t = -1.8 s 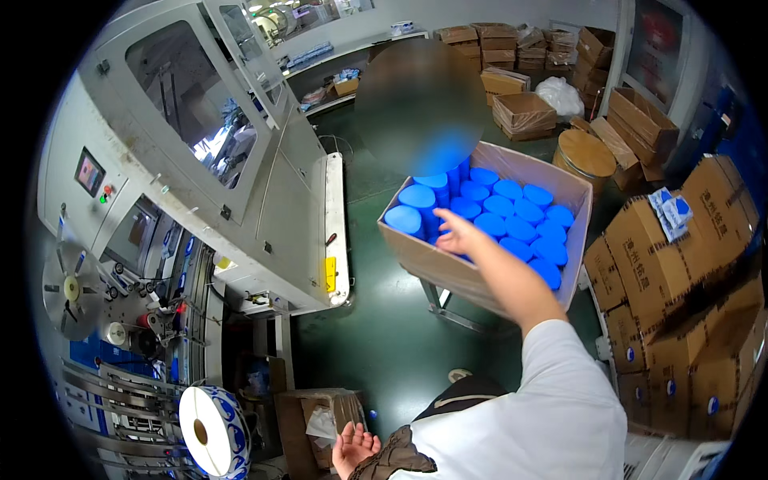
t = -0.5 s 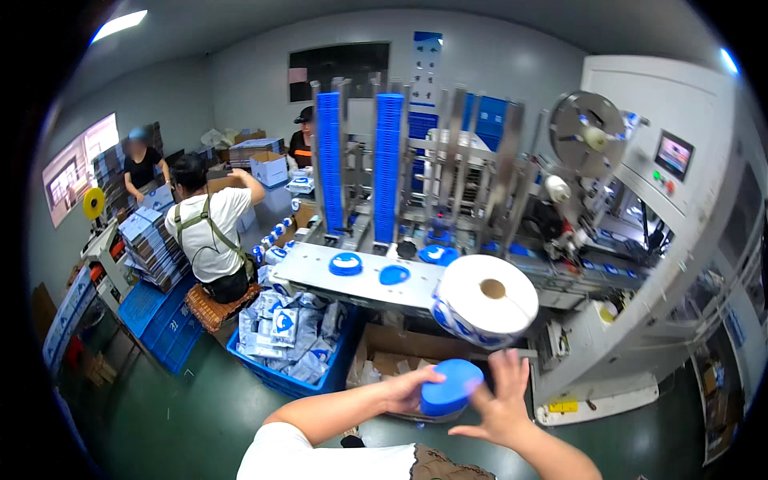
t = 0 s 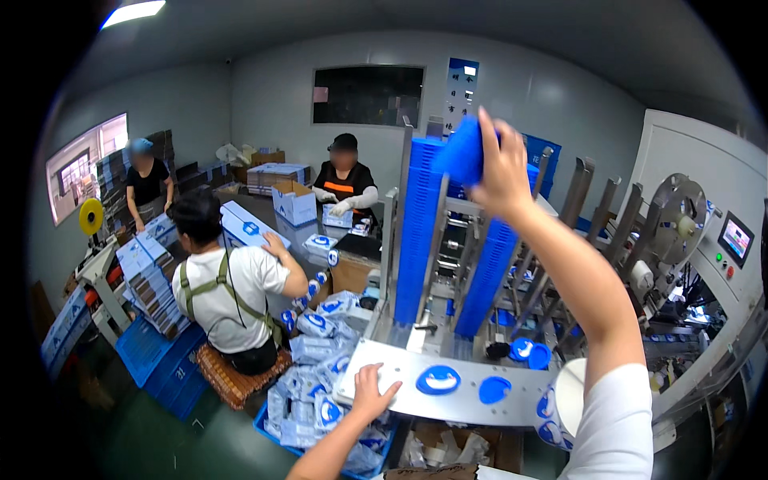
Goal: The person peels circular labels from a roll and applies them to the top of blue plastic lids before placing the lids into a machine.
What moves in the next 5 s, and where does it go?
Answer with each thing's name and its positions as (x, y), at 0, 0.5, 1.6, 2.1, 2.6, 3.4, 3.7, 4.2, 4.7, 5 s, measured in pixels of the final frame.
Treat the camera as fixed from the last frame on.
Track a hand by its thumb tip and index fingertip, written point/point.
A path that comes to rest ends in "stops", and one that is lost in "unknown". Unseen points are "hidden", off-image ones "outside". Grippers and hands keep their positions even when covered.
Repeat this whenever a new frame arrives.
stack of blue plastic lids: (462, 151) (429, 122) (431, 138) (431, 138) hidden hidden hidden hidden hidden hidden
blue lid with whale label: (494, 390) (494, 390) (494, 390) (494, 390) (494, 390) (494, 390) (500, 401) (507, 401) (491, 408) (494, 406)
left hand: (399, 385)/(379, 366) (405, 390)/(383, 371) (393, 392)/(384, 378) (382, 387)/(376, 373) (377, 387)/(376, 375) (437, 416)/(435, 398) (460, 428)/(462, 408) (504, 387)/(513, 384) (480, 385)/(499, 386) (485, 383)/(502, 383)
right hand: (474, 180)/(481, 114) (450, 142)/(418, 92) (509, 163)/(529, 149) (452, 335)/(471, 291) (612, 466)/(617, 457) (507, 413)/(513, 401) (507, 398)/(511, 392) (519, 400)/(518, 389) (568, 379)/(573, 366) (517, 400)/(515, 384)

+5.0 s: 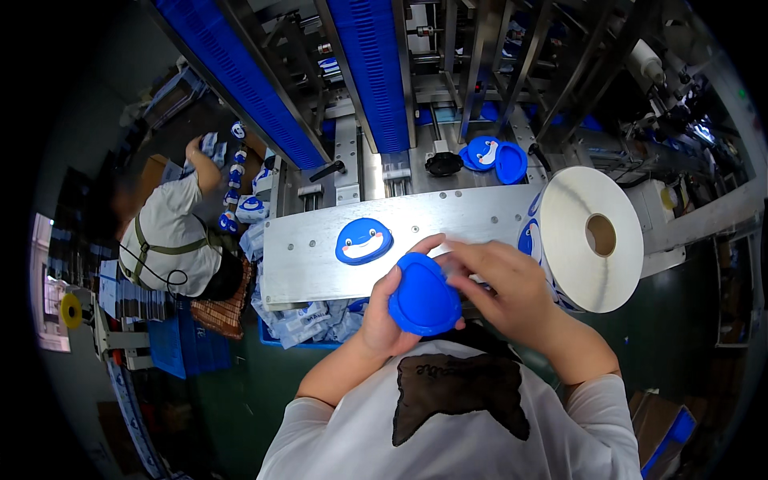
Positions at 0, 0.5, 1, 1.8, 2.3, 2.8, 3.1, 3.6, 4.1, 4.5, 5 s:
blue lid with whale label: (424, 294) (421, 306) (410, 302) (410, 293) (427, 307) (414, 317) (412, 318) (420, 314) stops
left hand: (394, 262)/(439, 238) (392, 270)/(437, 244) (382, 265)/(426, 244) (375, 251)/(415, 235) (376, 258)/(456, 271) (373, 261)/(448, 294) (372, 262)/(447, 299) (387, 295)/(452, 292) (408, 335)/(453, 299) (401, 330)/(452, 293) (378, 248)/(454, 280)
right hand: (459, 280)/(447, 256) (454, 287)/(443, 275) (502, 276)/(496, 263) (437, 324)/(432, 317) (437, 272)/(425, 258) (472, 248)/(461, 223) (463, 245)/(454, 234) (435, 274)/(421, 265) (454, 293)/(440, 264) (462, 270)/(455, 244) (432, 278)/(419, 268)

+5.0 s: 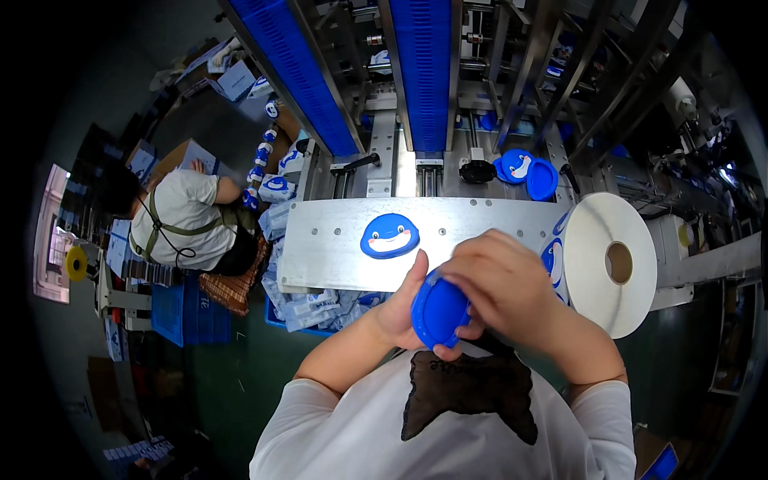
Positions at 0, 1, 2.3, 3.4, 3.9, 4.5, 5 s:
blue lid with whale label: (439, 311) (437, 296) (433, 288) (429, 286) (425, 288) (415, 267) (407, 254)
left hand: (408, 244)/(480, 286) (426, 244)/(474, 277) (423, 243)/(466, 267) (416, 244)/(456, 267) (413, 242)/(456, 262) (391, 234)/(445, 241) (360, 229)/(432, 203)
right hand: (460, 281)/(450, 270) (481, 276)/(479, 247) (434, 306)/(425, 300) (426, 313)/(419, 305) (459, 289)/(454, 272) (460, 361)/(458, 354) (480, 306)/(478, 295)

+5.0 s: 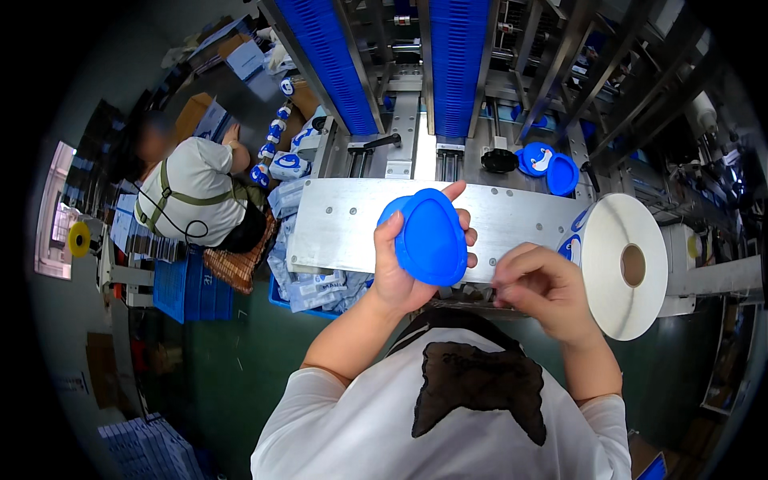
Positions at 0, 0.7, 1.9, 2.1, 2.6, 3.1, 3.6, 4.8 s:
blue lid with whale label: (431, 238) (448, 252) (436, 260) (410, 257) (422, 275) (425, 274) (430, 276) (427, 281)
left hand: (386, 208)/(459, 188) (422, 213)/(480, 212) (464, 305)/(449, 207) (434, 294)/(418, 213) (436, 320)/(437, 231) (436, 322)/(444, 235) (439, 322)/(451, 238) (425, 325)/(454, 254)
right hand: (505, 297)/(504, 285) (469, 300)/(457, 291) (481, 295)/(474, 282) (524, 302)/(525, 290) (503, 301)/(497, 289) (494, 301)/(486, 292) (506, 294)/(507, 282) (477, 294)/(470, 280)

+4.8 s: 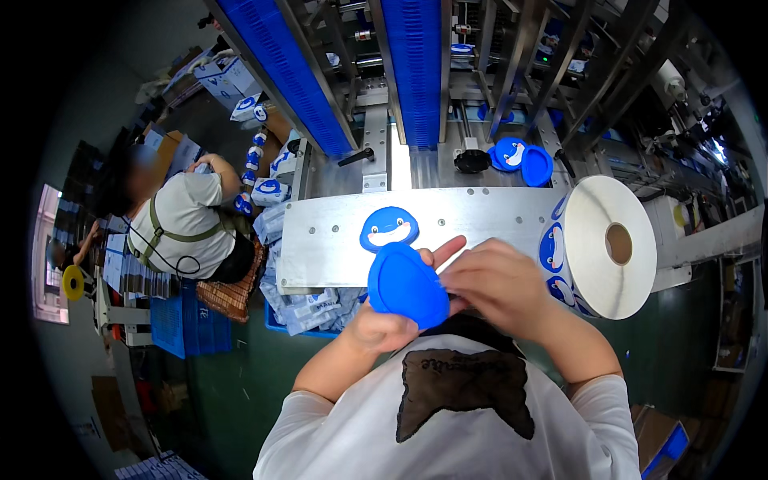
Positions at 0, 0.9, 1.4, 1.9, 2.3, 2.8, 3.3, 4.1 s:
blue lid with whale label: (408, 287) (406, 287) (388, 278) (343, 248) (377, 235) (383, 238) (384, 237) (388, 229)
left hand: (413, 330)/(431, 258) (409, 329)/(432, 257) (404, 313)/(408, 249) (342, 256)/(328, 241) (377, 248)/(347, 233) (381, 245)/(365, 225) (395, 267)/(376, 212) (505, 178)/(517, 153)
right hand: (460, 293)/(450, 280) (456, 287)/(449, 276) (499, 267)/(497, 253) (489, 260)/(476, 229) (417, 247)/(415, 227) (429, 219)/(430, 202) (476, 228)/(487, 215) (476, 245)/(479, 239)

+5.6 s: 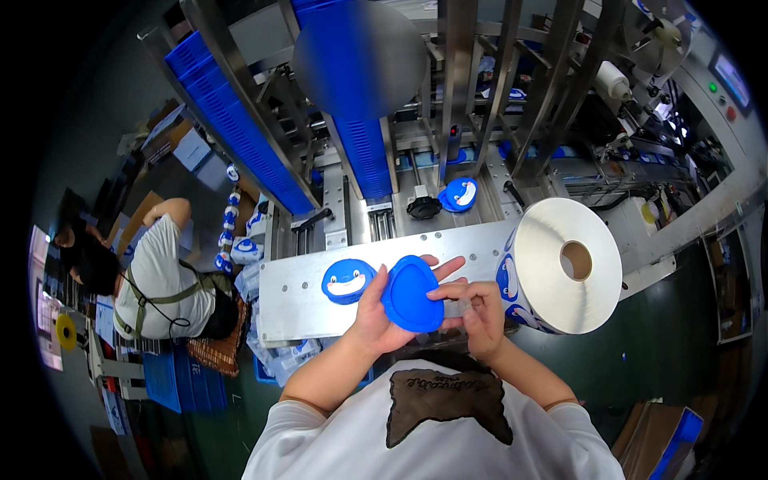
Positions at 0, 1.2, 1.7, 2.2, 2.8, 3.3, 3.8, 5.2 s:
blue plastic lid: (413, 294) (399, 346) (431, 331) (418, 316) (402, 330) (387, 327) (394, 327) (378, 315)
left hand: (377, 261)/(438, 257) (395, 374)/(416, 334) (414, 339)/(422, 326) (394, 307)/(422, 263) (380, 307)/(425, 274) (362, 305)/(409, 292) (369, 303)/(406, 305) (343, 298)/(380, 296)
right hand: (467, 309)/(459, 296) (458, 284)/(454, 256) (455, 255)/(445, 247) (443, 305)/(434, 293) (426, 317)/(425, 309) (469, 297)/(465, 286) (438, 329)/(434, 323) (439, 331)/(432, 325)

